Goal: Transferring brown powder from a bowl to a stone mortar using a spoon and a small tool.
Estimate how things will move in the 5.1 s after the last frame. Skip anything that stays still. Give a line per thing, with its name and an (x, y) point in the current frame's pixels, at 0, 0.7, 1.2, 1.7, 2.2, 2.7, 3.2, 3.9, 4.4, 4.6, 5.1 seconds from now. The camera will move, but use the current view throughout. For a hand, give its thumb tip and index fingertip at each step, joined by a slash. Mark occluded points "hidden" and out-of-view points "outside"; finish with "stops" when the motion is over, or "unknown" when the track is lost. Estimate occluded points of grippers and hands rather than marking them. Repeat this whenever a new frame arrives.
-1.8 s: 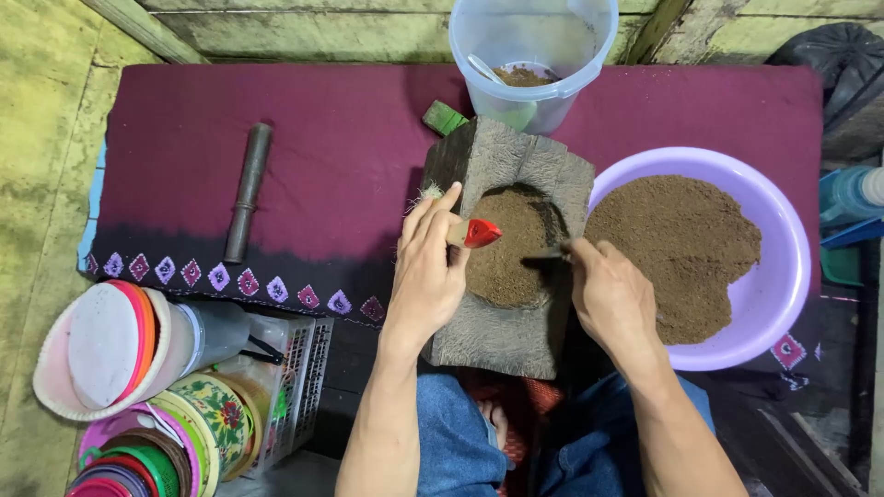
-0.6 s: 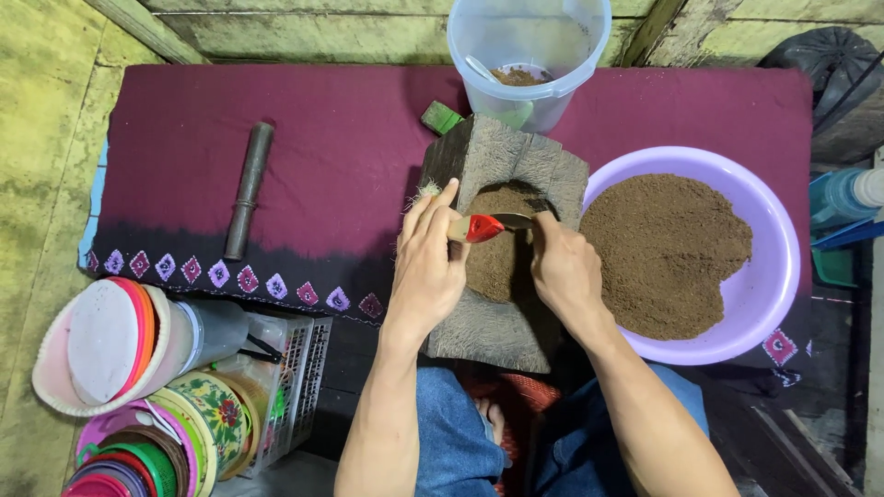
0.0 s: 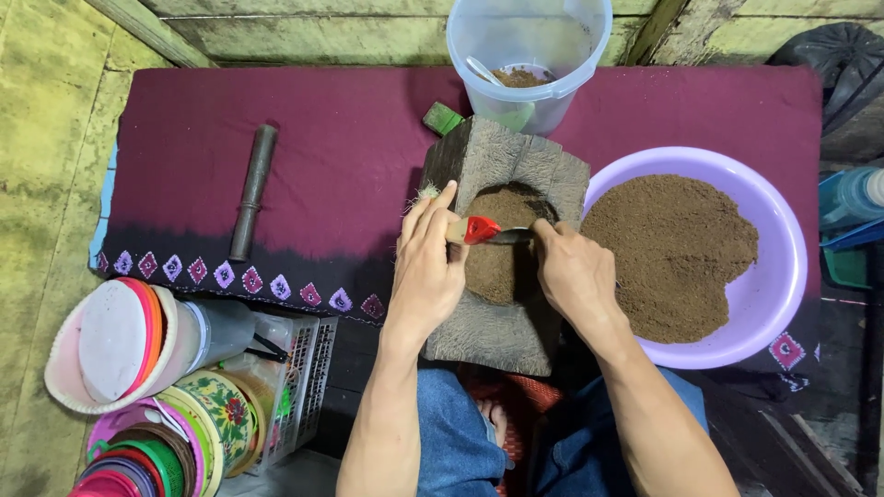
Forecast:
metal spoon: (528, 236) (509, 243) (516, 243) (512, 250) (510, 259) (511, 264) (548, 221) (558, 240) (553, 268) (554, 234) (548, 275)
right hand: (546, 243)/(537, 240) (527, 249)/(520, 252) (536, 249)/(532, 253) (533, 252)/(530, 260) (543, 258)/(524, 263) (543, 265)/(526, 271) (570, 226)/(551, 222) (582, 250)/(560, 230) (568, 277)/(551, 256) (572, 249)/(553, 223) (563, 290)/(549, 266)

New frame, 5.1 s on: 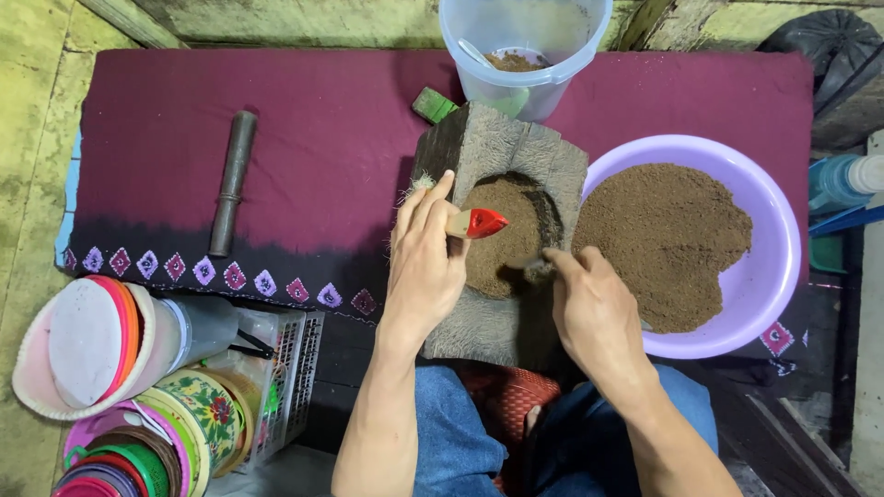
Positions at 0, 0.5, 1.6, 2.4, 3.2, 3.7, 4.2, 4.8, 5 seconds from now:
small brush with red-tipped handle: (459, 220) (458, 220) (459, 221) (514, 286) (530, 224) (427, 252) (447, 215) (433, 199) (431, 197)
metal spoon: (547, 268) (540, 222) (509, 274) (547, 257) (709, 242) (535, 249) (521, 265) (515, 270) (527, 233)
left hand: (464, 232)/(466, 227) (463, 233)/(465, 227) (465, 230)/(466, 228) (509, 319)/(511, 271) (537, 232)/(528, 230) (436, 231)/(447, 250) (439, 220)/(458, 225) (433, 205)/(444, 212) (433, 205)/(442, 212)
right hand: (563, 283)/(548, 259) (563, 227)/(551, 227) (537, 278)/(524, 273) (560, 268)/(560, 259) (724, 254)/(717, 237) (562, 268)/(549, 241) (552, 262)/(530, 262) (549, 263)/(526, 275) (561, 239)/(538, 238)

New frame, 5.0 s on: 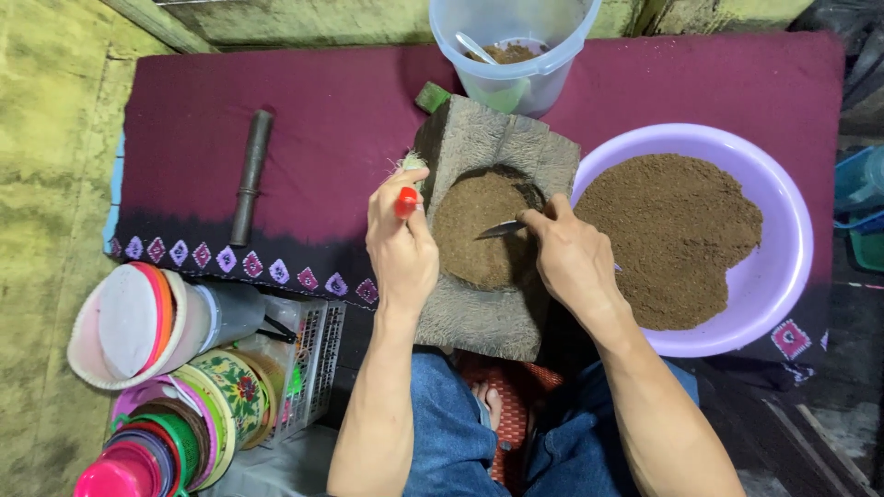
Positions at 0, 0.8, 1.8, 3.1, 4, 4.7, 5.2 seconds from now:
small brush with red-tipped handle: (409, 189) (421, 203) (428, 210) (435, 216) (434, 218) (433, 217) (385, 208)
metal spoon: (515, 225) (504, 252) (494, 248) (502, 241) (519, 249) (496, 268) (483, 261)
left hand: (412, 197)/(419, 203) (437, 210)/(430, 210) (435, 217)/(436, 212) (444, 227)/(443, 218) (448, 226)/(441, 224) (448, 223)/(440, 222) (398, 223)/(404, 224)
right hand: (548, 231)/(527, 230) (529, 242)/(504, 249) (535, 245)/(504, 249) (534, 242)/(510, 241) (547, 243)/(530, 250) (517, 266)/(507, 263) (495, 263)/(499, 247)

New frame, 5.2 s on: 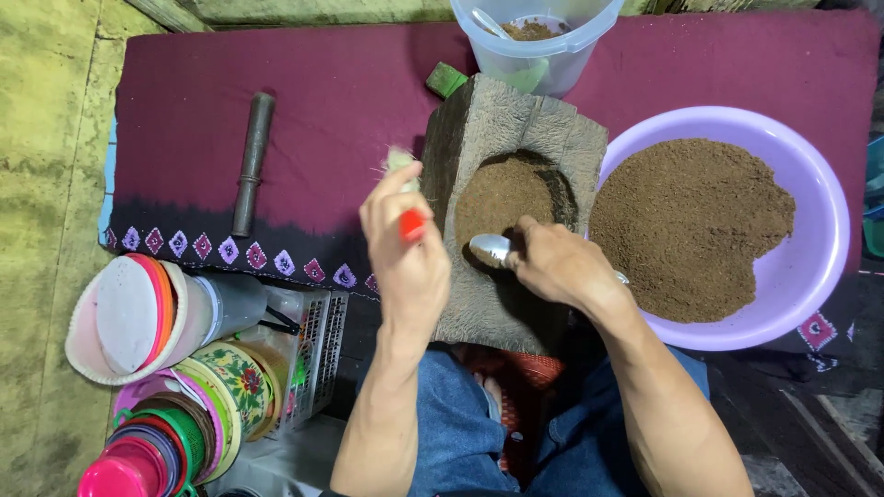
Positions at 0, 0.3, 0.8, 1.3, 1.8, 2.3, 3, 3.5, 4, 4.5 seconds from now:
small brush with red-tipped handle: (407, 197) (448, 266) (540, 215) (473, 235) (425, 208) (440, 207) (431, 210) (433, 210) (439, 205) (443, 202)
metal spoon: (504, 253) (552, 237) (687, 235) (728, 199) (526, 223) (520, 254) (524, 237) (519, 254) (518, 243) (519, 233)
left hand: (421, 213)/(429, 215) (477, 269)/(460, 228) (536, 246)/(525, 208) (489, 243)/(475, 215) (432, 220)/(426, 201) (444, 213)/(445, 210) (464, 222)/(438, 225) (471, 223)/(439, 222) (478, 220)/(442, 218) (471, 217)/(446, 217)
right hand: (518, 255)/(521, 238) (558, 245)/(571, 243) (703, 241)/(703, 249) (752, 222)/(736, 188) (543, 232)/(538, 229) (551, 247)/(541, 262) (547, 237)/(538, 243) (548, 253)/(529, 261) (548, 237)/(527, 249) (547, 229)/(529, 240)

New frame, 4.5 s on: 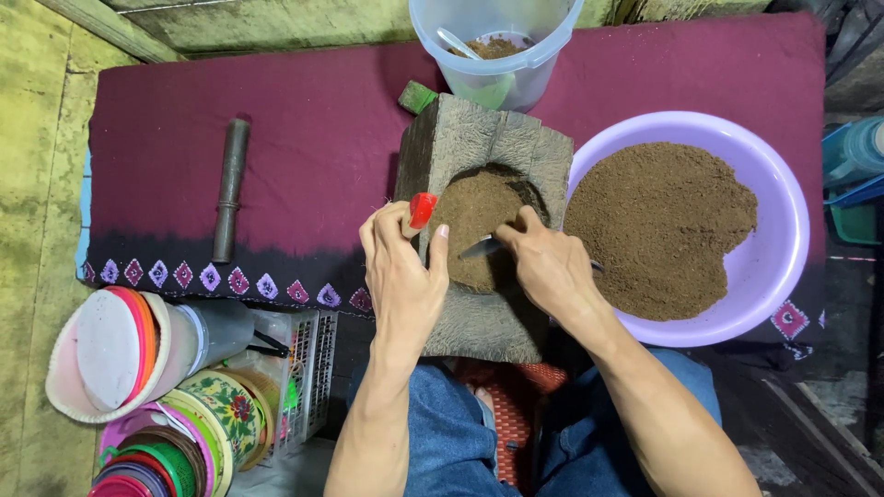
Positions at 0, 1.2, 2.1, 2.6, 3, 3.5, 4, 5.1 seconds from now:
metal spoon: (493, 243) (496, 256) (500, 243) (500, 241) (501, 246) (504, 243) (509, 231) (486, 240)
right hand: (520, 238)/(504, 249) (525, 250)/(509, 259) (526, 242)/(511, 246) (523, 241)/(511, 244) (530, 244)/(513, 251) (533, 240)/(517, 246) (535, 232)/(526, 240) (500, 239)/(498, 250)

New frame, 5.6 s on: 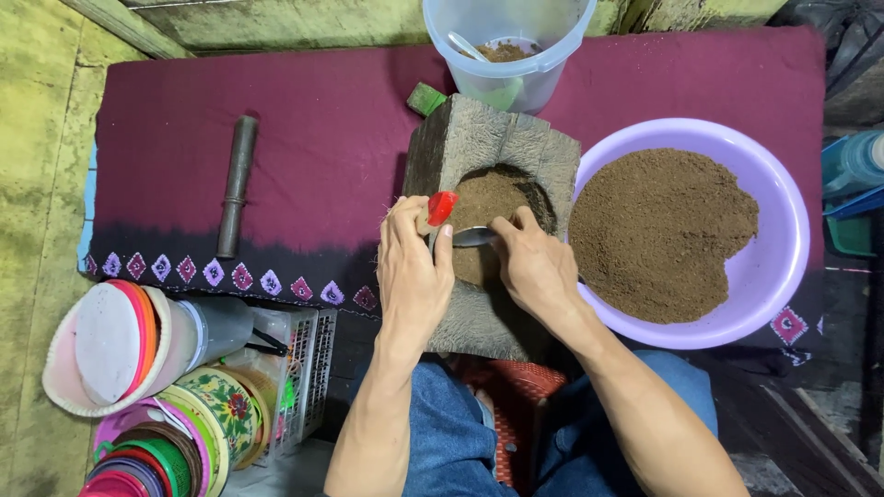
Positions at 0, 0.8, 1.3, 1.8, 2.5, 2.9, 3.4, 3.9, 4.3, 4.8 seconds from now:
metal spoon: (488, 236) (482, 233) (503, 242) (512, 246) (510, 237) (514, 241) (514, 237) (519, 244) (517, 240) (527, 243)
right hand: (497, 241)/(497, 244) (491, 239)/(492, 244) (525, 243)/(518, 244) (535, 246)/(526, 253) (537, 231)/(524, 244) (540, 227)/(522, 243) (543, 232)/(522, 236) (547, 239)/(534, 247) (546, 233)/(530, 247) (555, 240)/(549, 248)

